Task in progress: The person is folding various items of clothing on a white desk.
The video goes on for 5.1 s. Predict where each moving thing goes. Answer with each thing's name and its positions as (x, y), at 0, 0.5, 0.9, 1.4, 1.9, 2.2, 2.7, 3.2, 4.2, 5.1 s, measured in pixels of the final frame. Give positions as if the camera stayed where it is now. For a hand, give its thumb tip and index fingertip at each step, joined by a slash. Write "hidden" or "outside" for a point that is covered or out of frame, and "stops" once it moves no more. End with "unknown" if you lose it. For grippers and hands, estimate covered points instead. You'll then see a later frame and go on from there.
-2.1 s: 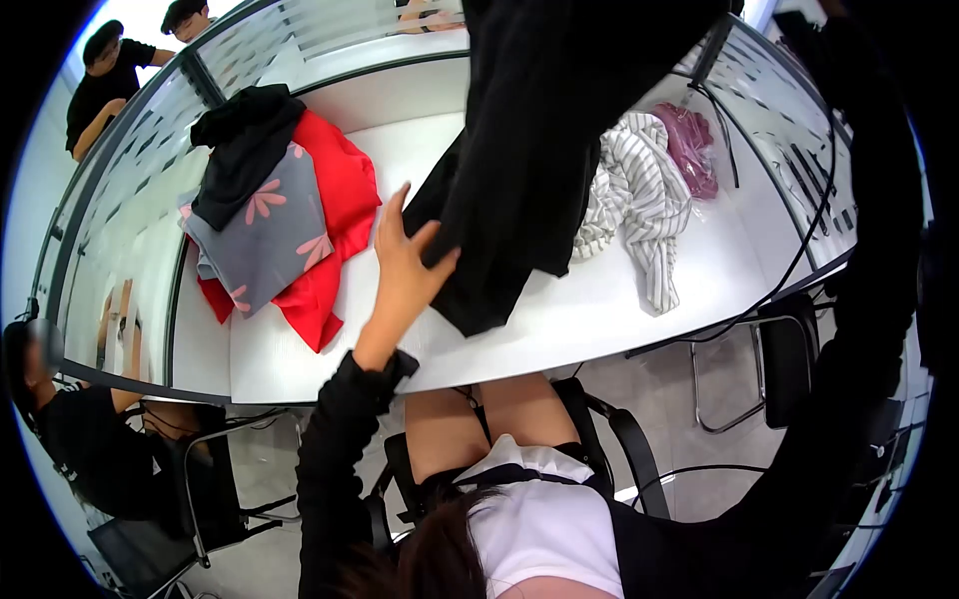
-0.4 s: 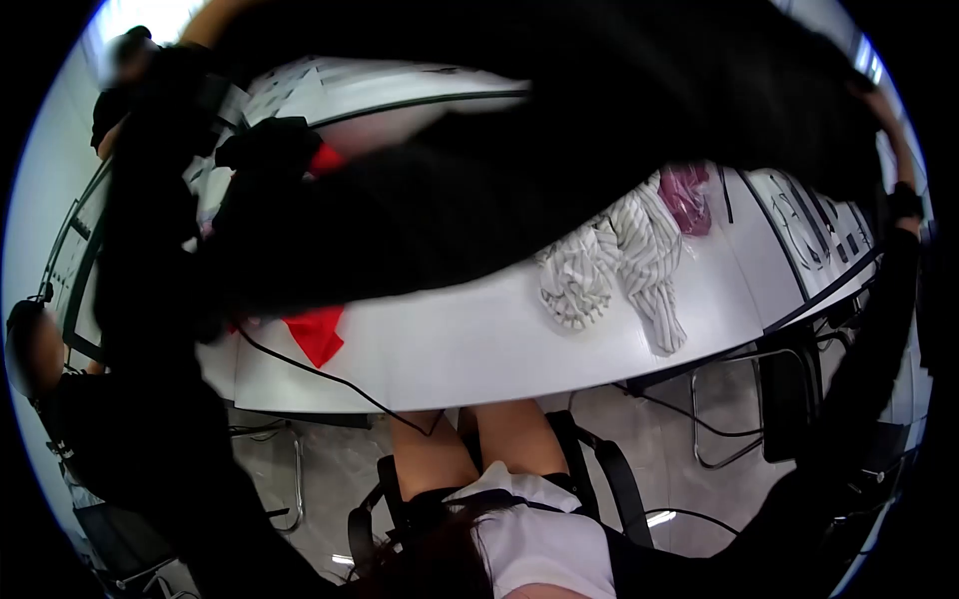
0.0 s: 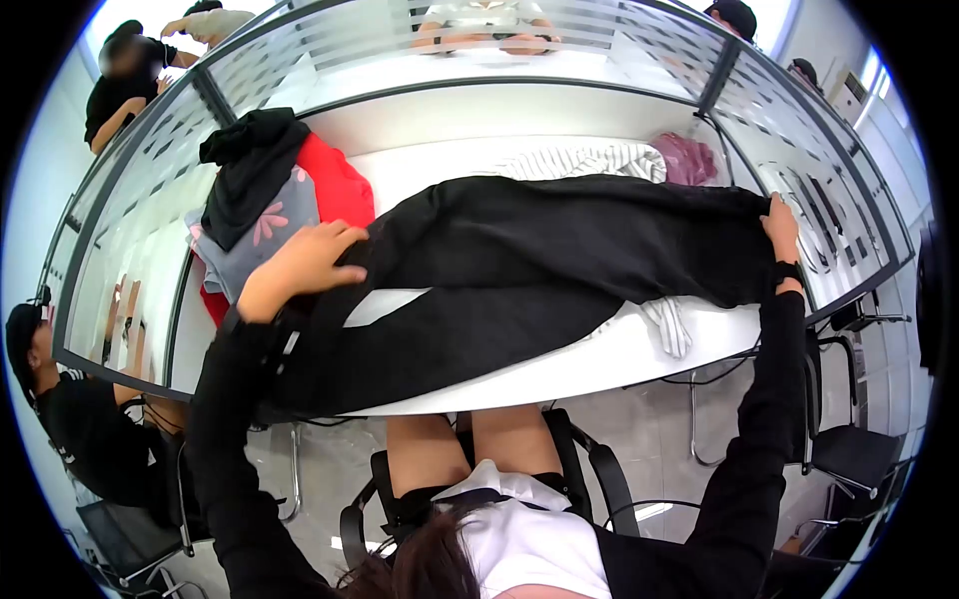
black jeans: (532, 255) (524, 272) (474, 281) (442, 297) (432, 300) (426, 300) (402, 304) (391, 295) (563, 272) (559, 254)
left hand: (357, 277)/(360, 236) (298, 411)/(320, 354) (197, 292)/(204, 288) (194, 327)/(206, 325) (248, 372)/(219, 357) (250, 370)/(242, 371) (165, 313)/(164, 307) (438, 383)/(430, 354) (269, 286)/(263, 279) (247, 317)/(242, 300)
right hand: (762, 217)/(771, 198) (704, 309)/(708, 263) (720, 283)/(719, 262) (685, 275)/(685, 249) (511, 315)/(507, 298) (507, 331)/(501, 317) (525, 315)/(522, 307) (440, 437)/(414, 376) (904, 234)/(911, 245) (694, 234)/(701, 179)

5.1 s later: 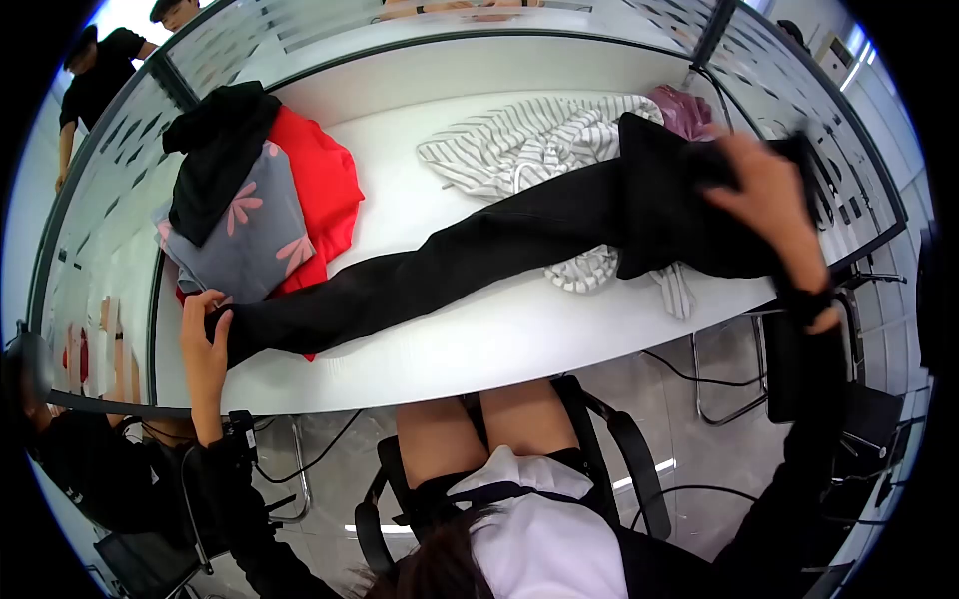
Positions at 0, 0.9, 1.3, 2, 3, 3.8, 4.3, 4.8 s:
black jeans: (584, 210) (466, 112) (522, 246) (456, 226) (441, 291) (381, 300) (476, 267) (473, 275)
left hand: (225, 316)/(218, 298) (128, 154)/(142, 160) (207, 205)/(187, 188) (97, 147)/(85, 150) (160, 285)/(143, 265) (109, 323)/(128, 300) (142, 326)/(124, 306) (163, 300)/(154, 290)
right hand: (717, 187)/(721, 129) (720, 242)/(728, 234) (677, 297)/(684, 281) (667, 280)/(657, 252) (636, 40)/(659, 30) (259, 275)/(267, 276) (746, 178)/(740, 180) (739, 194)/(749, 190)

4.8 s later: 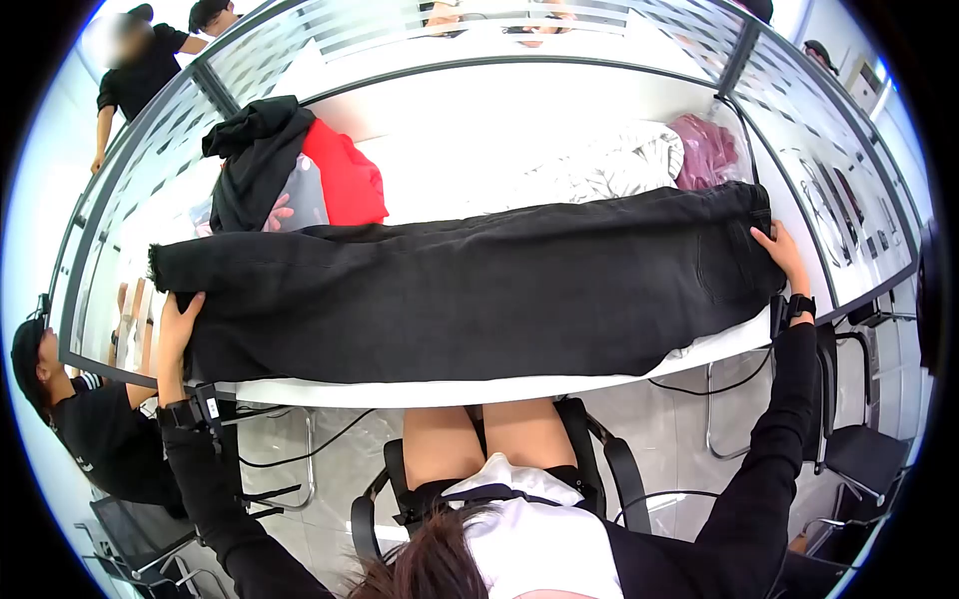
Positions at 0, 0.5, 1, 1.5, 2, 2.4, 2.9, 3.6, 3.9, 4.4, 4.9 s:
black jeans: (479, 297) (484, 296) (509, 308) (531, 303) (485, 299) (414, 330) (405, 334) (369, 328) (320, 366) (301, 348) (234, 412)
left hand: (196, 290)/(187, 280) (198, 298)/(190, 284) (180, 293)/(174, 286) (243, 321)/(231, 312) (229, 353)/(264, 318) (228, 369)/(238, 356) (255, 375)/(229, 347) (375, 378)/(358, 335) (269, 446)/(269, 432) (308, 408)/(279, 379) (251, 507)/(246, 425)
right hand: (755, 229)/(766, 224) (751, 220)/(755, 226) (857, 147)/(860, 121) (850, 156)/(862, 142) (292, 141)/(324, 126) (372, 255)/(392, 211) (556, 301)/(565, 285) (283, 281)/(305, 283) (239, 388)/(236, 369) (385, 316)/(398, 322) (298, 476)/(247, 418)

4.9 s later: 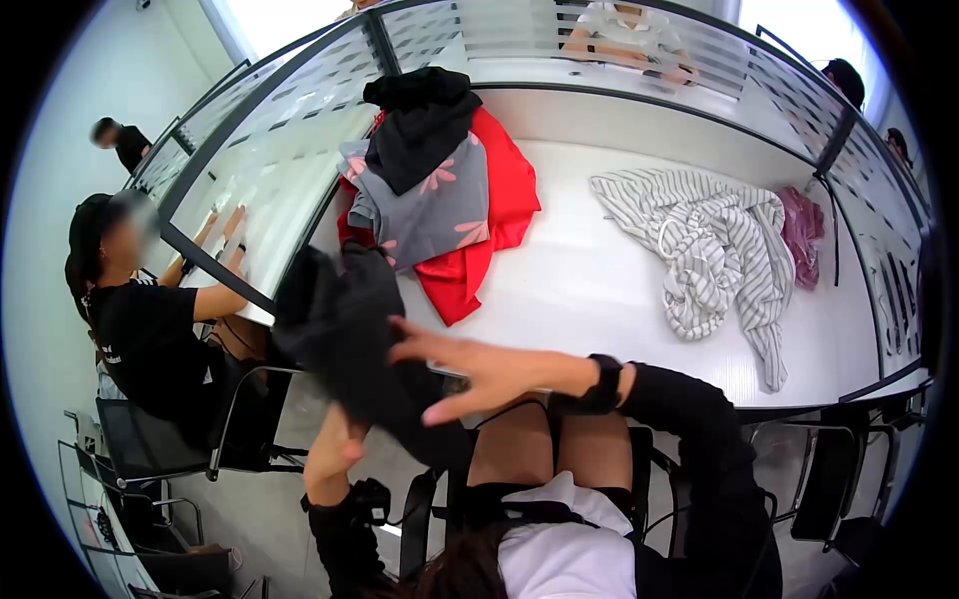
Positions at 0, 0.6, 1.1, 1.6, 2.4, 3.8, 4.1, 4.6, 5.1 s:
black jeans: (360, 344) (145, 440) (263, 203) (280, 177) stops
black embroidered garment: (420, 124) (420, 124) (420, 124) (420, 124) (640, 239) (639, 224) (641, 220) (640, 215) (643, 236)
left hand: (358, 447)/(362, 363) (177, 494)/(155, 502) (239, 273)/(237, 265) (359, 238)/(358, 214) (601, 233)/(609, 233) (568, 241)/(580, 200) (568, 232)/(576, 200) (564, 206)/(565, 187) (524, 201)/(548, 196)
right hand: (433, 421)/(391, 349) (405, 440)/(357, 414) (542, 349)/(524, 330) (607, 213)/(596, 217) (673, 201)/(646, 209) (661, 199)/(644, 210) stops

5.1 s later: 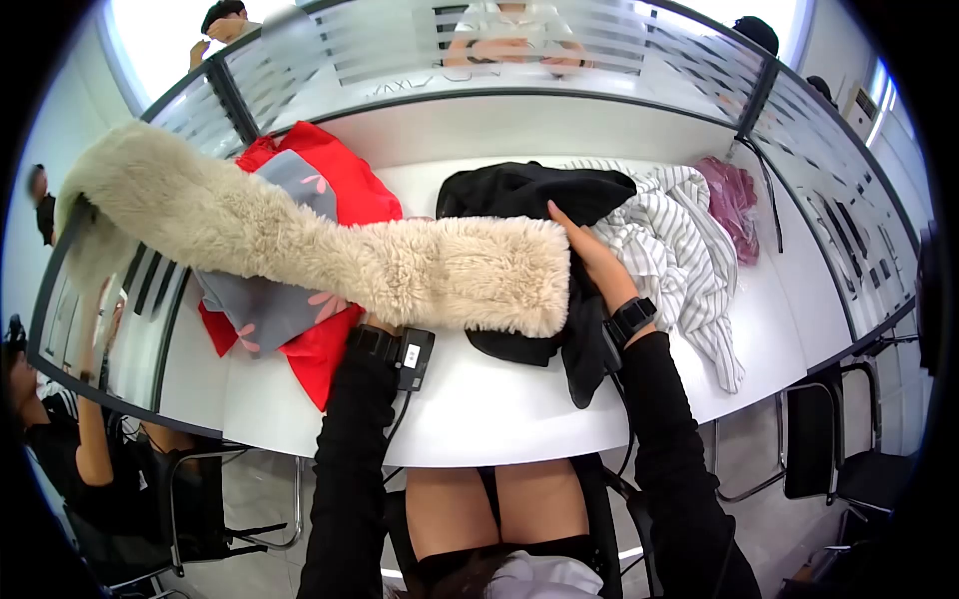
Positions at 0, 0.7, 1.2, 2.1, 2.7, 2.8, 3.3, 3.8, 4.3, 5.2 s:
beige fluffy scarf: (333, 252) (312, 271) (419, 126) (456, 79) (471, 384) (476, 383) (565, 305) (606, 321) (606, 341) (490, 310)
left hand: (392, 241)/(421, 228) (313, 262)/(339, 243) (489, 245)/(483, 231) (221, 198)/(220, 157) (295, 391)/(245, 342) (305, 353)/(253, 303) (683, 273)/(675, 219) (642, 387)/(654, 316) (490, 406)/(469, 365) (354, 337)/(409, 311)
right hand: (549, 204)/(541, 224) (551, 202)/(544, 230) (585, 255)/(612, 192) (719, 118)/(709, 100) (727, 285)/(698, 271) (731, 272)/(702, 260) (726, 290)/(713, 266) (723, 310)/(722, 284) (733, 284)/(724, 270) (451, 373)/(429, 352)

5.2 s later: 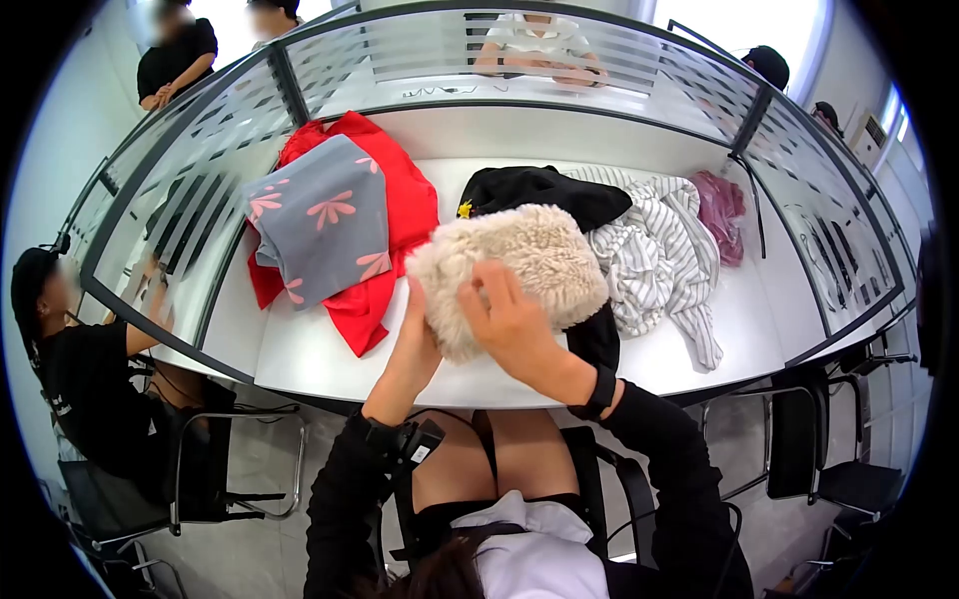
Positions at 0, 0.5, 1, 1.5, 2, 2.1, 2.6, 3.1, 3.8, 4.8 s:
black embroidered garment: (547, 195) (547, 195) (547, 195) (547, 195) (544, 234) (551, 232) (550, 246) (557, 264) (543, 251) (566, 130)
beige fluffy scarf: (512, 270) (377, 303) (98, 329) (190, 261) stops
left hand: (413, 276)/(452, 265) (346, 350)/(329, 321) (140, 333)/(129, 326) (177, 376)/(173, 368) (466, 300)/(464, 257) (479, 283)/(482, 251) (327, 250)/(326, 245) (391, 351)/(407, 310) (596, 391)/(614, 347) (597, 196)/(551, 161)
right hand: (483, 309)/(471, 288) (527, 349)/(519, 336) (533, 333)/(529, 325) (559, 287)/(555, 268) (552, 282)/(549, 264) (591, 243)/(588, 234) (734, 262)/(729, 255) (678, 304)/(683, 296) (464, 337)/(441, 352) outside

